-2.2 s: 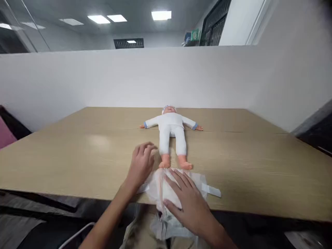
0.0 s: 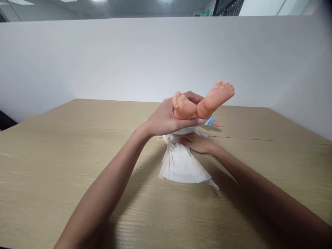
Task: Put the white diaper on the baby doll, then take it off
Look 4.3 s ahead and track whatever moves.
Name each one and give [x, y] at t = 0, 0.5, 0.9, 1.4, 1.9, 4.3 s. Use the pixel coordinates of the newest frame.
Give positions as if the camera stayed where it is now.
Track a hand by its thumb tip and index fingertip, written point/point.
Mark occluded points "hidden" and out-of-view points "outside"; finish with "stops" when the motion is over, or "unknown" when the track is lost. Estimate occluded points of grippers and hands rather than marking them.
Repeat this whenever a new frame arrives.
baby doll in white outfit: [184, 124] [184, 126] [182, 131] [180, 129] [180, 129] [181, 144]
white diaper: [182, 159] [183, 161] [183, 161] [183, 161] [183, 161] [180, 147]
left hand: [204, 123]/[204, 109] [207, 155]/[212, 136] [169, 173]/[179, 161] [152, 171]/[174, 165] [157, 170]/[175, 167] unknown
right hand: [179, 138]/[175, 135] [200, 149]/[202, 130] [218, 170]/[202, 162] [214, 170]/[201, 167] [216, 170]/[202, 166] [192, 132]/[189, 137]

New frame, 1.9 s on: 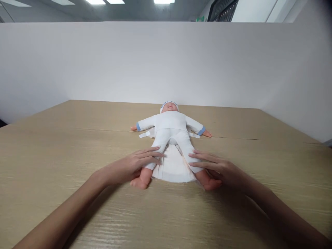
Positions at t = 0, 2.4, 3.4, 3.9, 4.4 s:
baby doll in white outfit: [171, 129] [172, 144] stops
white diaper: [173, 160] [172, 148] [172, 154] stops
right hand: [205, 170]/[192, 166] [182, 132]/[180, 138] [199, 152]/[206, 155] [200, 138]/[207, 147] [182, 135]/[185, 136]

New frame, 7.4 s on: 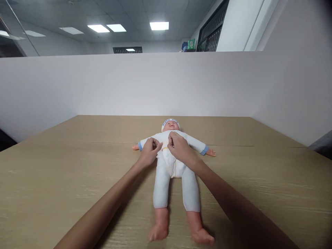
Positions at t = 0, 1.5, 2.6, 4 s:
left hand: [162, 143]/[158, 145] [173, 175]/[169, 176] [173, 172]/[168, 169] [154, 153]/[151, 147]
right hand: [171, 143]/[172, 143] [182, 181]/[180, 179] [183, 173]/[185, 175] [197, 154]/[198, 148]

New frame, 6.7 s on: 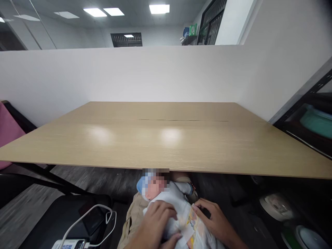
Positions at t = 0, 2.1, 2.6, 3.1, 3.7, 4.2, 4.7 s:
baby doll in white outfit: [176, 218] [175, 220] [171, 221] [169, 220] [169, 221] [160, 219] [177, 212]
white diaper: [193, 230] hidden [187, 195] [185, 196] [187, 196] [187, 196] hidden
left hand: [177, 237]/[175, 222] [216, 245]/[209, 217] [211, 229]/[204, 231] [213, 225]/[206, 230] [213, 228]/[206, 232] unknown

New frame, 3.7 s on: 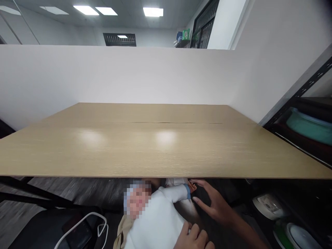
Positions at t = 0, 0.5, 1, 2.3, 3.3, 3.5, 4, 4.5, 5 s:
baby doll in white outfit: [166, 235] [156, 235] [176, 229] [173, 166] [166, 132] [164, 127] [163, 122] stops
right hand: [196, 197]/[192, 182] [162, 204]/[157, 198] [186, 189]/[176, 177] [193, 155]/[194, 151] [181, 128]/[182, 126] [178, 123]/[180, 122] [181, 121]/[184, 118] [182, 122]/[184, 119] [184, 123]/[185, 116]

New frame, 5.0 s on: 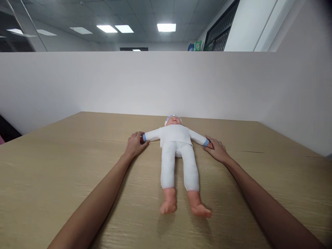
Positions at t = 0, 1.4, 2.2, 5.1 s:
left hand: [148, 141]/[144, 135] [142, 142]/[139, 138] [140, 143]/[137, 137] unknown
right hand: [204, 146]/[205, 136] [214, 145]/[215, 146] [216, 148]/[215, 145] outside/[175, 247]

